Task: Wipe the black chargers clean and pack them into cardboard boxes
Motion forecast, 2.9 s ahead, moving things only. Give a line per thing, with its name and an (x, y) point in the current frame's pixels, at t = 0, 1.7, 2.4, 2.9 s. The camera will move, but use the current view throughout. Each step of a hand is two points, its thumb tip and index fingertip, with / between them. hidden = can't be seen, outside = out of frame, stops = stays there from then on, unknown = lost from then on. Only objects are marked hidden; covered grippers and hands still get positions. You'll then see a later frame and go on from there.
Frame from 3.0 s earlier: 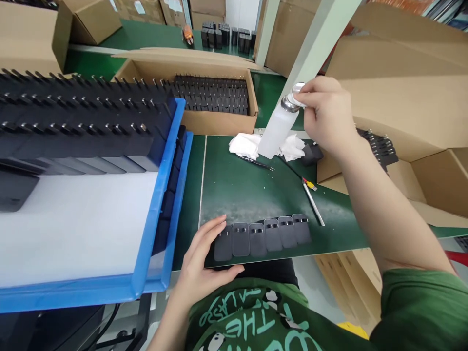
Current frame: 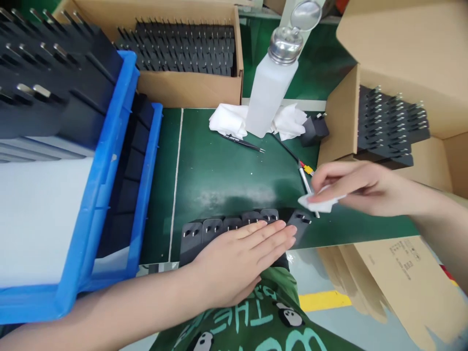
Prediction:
first bunch of three black chargers: (212, 234) hidden (187, 263) (164, 267)
second bunch of three black chargers: (271, 220) (273, 307) stops
white cleaning wipe: (319, 202) hidden (166, 294) (104, 329)

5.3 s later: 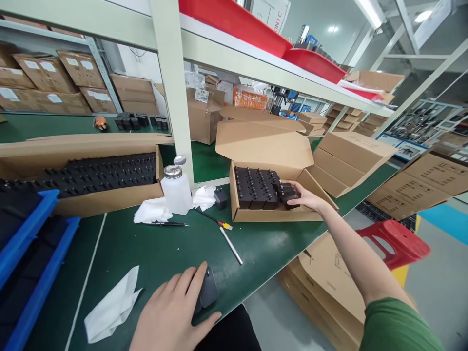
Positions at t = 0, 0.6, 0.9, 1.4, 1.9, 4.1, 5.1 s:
first bunch of three black chargers: (288, 192) (278, 193) hidden hidden hidden hidden hidden
second bunch of three black chargers: (205, 290) (193, 297) outside outside outside outside outside
white cleaning wipe: (114, 306) (114, 306) (114, 306) (86, 329) (180, 288) outside (193, 276)
left hand: (208, 298)/(205, 264) (209, 304)/(192, 271) outside/(101, 325) outside/(78, 334) outside/(91, 319) (46, 327)/(118, 303) (54, 331)/(124, 300)
right hand: (286, 197)/(283, 184) (274, 196)/(292, 170) (159, 295)/(144, 278) (118, 308)/(76, 330) (194, 284)/(169, 283) outside (227, 245)/(229, 236)

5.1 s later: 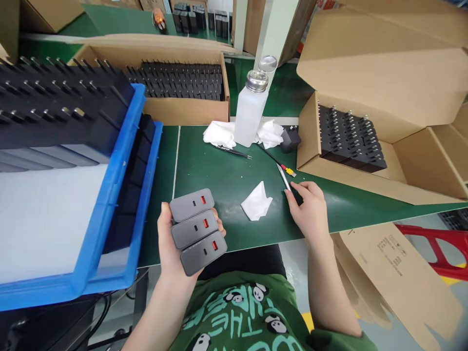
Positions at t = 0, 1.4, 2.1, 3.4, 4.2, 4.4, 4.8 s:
second bunch of three black chargers: (196, 230) (200, 240) (203, 239) (205, 236) (199, 237) stops
black tweezers: (233, 151) (271, 255) (267, 254) (235, 247) (260, 255) (266, 257) (279, 261)
left hand: (167, 201)/(207, 200) (170, 208)/(211, 211) (171, 206)/(211, 216) (174, 204)/(205, 213) (167, 206)/(207, 212) (169, 206)/(209, 213) (167, 209)/(207, 216)
right hand: (289, 189)/(289, 181) (251, 261)/(263, 245) (243, 259)/(253, 246) (229, 258)/(231, 248) unknown

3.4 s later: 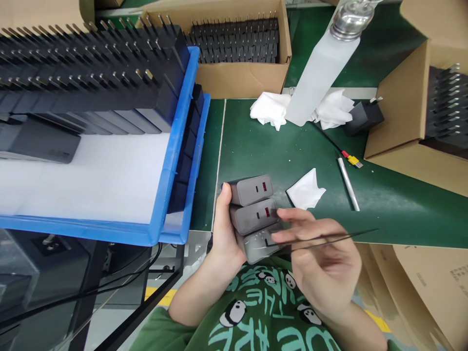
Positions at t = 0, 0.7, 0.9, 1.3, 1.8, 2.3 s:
black tweezers: (318, 242) (353, 258) (363, 263) (383, 272) (377, 272) (370, 269)
left hand: (226, 179)/(256, 193) (222, 179)/(258, 192) (225, 180)/(260, 194) (224, 183)/(259, 197) (223, 181)/(257, 192) (219, 186)/(253, 191)

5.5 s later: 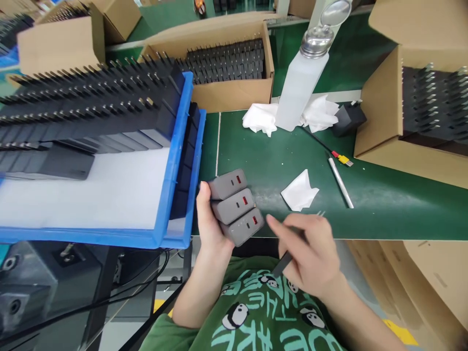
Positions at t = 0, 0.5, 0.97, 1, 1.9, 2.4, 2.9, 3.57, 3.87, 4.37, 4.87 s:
second bunch of three black chargers: (235, 206) (226, 206) (221, 210) (222, 209) (238, 216) (235, 222) (237, 223) (236, 223) (231, 221) (232, 223) (222, 220)
black tweezers: (290, 253) (293, 244) (308, 234) (316, 232) (282, 236) (317, 260) (311, 256) (312, 259) (334, 275) (332, 277) (353, 238)
left hand: (202, 179)/(234, 184) (196, 186)/(220, 185) (191, 180)/(225, 183) (191, 180)/(225, 184) (208, 185)/(240, 195) (204, 188)/(235, 196) (207, 189)/(236, 196) (207, 189)/(239, 199) (205, 187)/(239, 198) (204, 189)/(240, 195) (191, 192)/(227, 192)
right hand: (290, 240)/(265, 220) (305, 228)/(284, 198) (302, 220)/(292, 204) (306, 217)/(298, 199) (256, 220)/(261, 202) (318, 266)/(296, 253) (288, 258)/(289, 248) (308, 271)/(298, 256) (312, 280)/(313, 264) (300, 273)/(300, 260) (318, 226)/(320, 221)

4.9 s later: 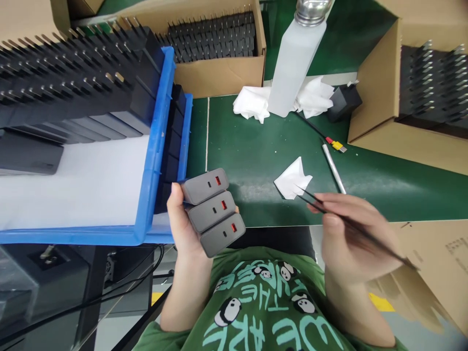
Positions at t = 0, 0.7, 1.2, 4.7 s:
second bunch of three black chargers: (212, 212) (225, 210) (226, 211) (210, 202)
black tweezers: (350, 223) (336, 268) (331, 267) hidden
left hand: (174, 182)/(218, 182) (191, 176)/(229, 183) (192, 178)/(229, 184) (168, 162)/(218, 171)
right hand: (313, 213)/(316, 208) (298, 258)/(307, 257) (287, 253)/(290, 253) unknown

